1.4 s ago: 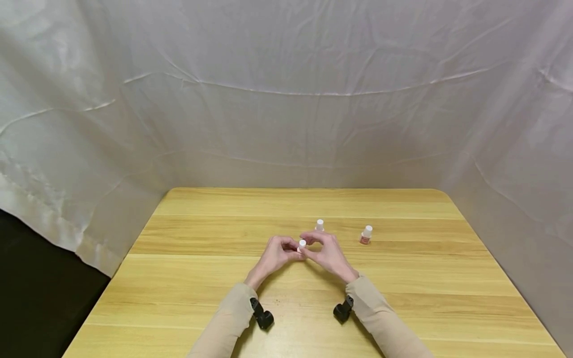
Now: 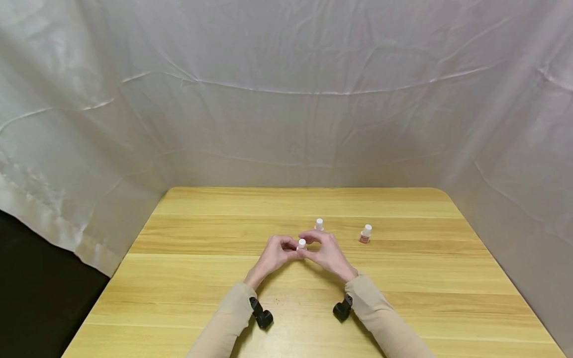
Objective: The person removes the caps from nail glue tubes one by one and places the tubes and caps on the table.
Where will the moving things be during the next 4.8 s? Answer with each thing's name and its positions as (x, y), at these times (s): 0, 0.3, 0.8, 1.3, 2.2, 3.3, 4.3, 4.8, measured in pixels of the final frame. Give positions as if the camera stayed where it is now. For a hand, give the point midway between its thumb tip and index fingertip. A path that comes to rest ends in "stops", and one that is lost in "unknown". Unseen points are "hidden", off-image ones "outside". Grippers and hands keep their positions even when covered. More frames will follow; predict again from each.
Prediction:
small pink nail glue bottle: (301, 254) (301, 254) (301, 252) (300, 251) (289, 245) (272, 241) (266, 238) (264, 235)
small white glue cap: (302, 244) (302, 243) (303, 242) (302, 241) (306, 232) (298, 233) (285, 233) (279, 232)
left hand: (306, 252) (306, 252) (306, 253) (305, 252) (294, 247) (276, 243) (270, 240) (269, 237)
right hand: (300, 244) (301, 243) (301, 242) (301, 241) (306, 231) (299, 232) (285, 236) (279, 236)

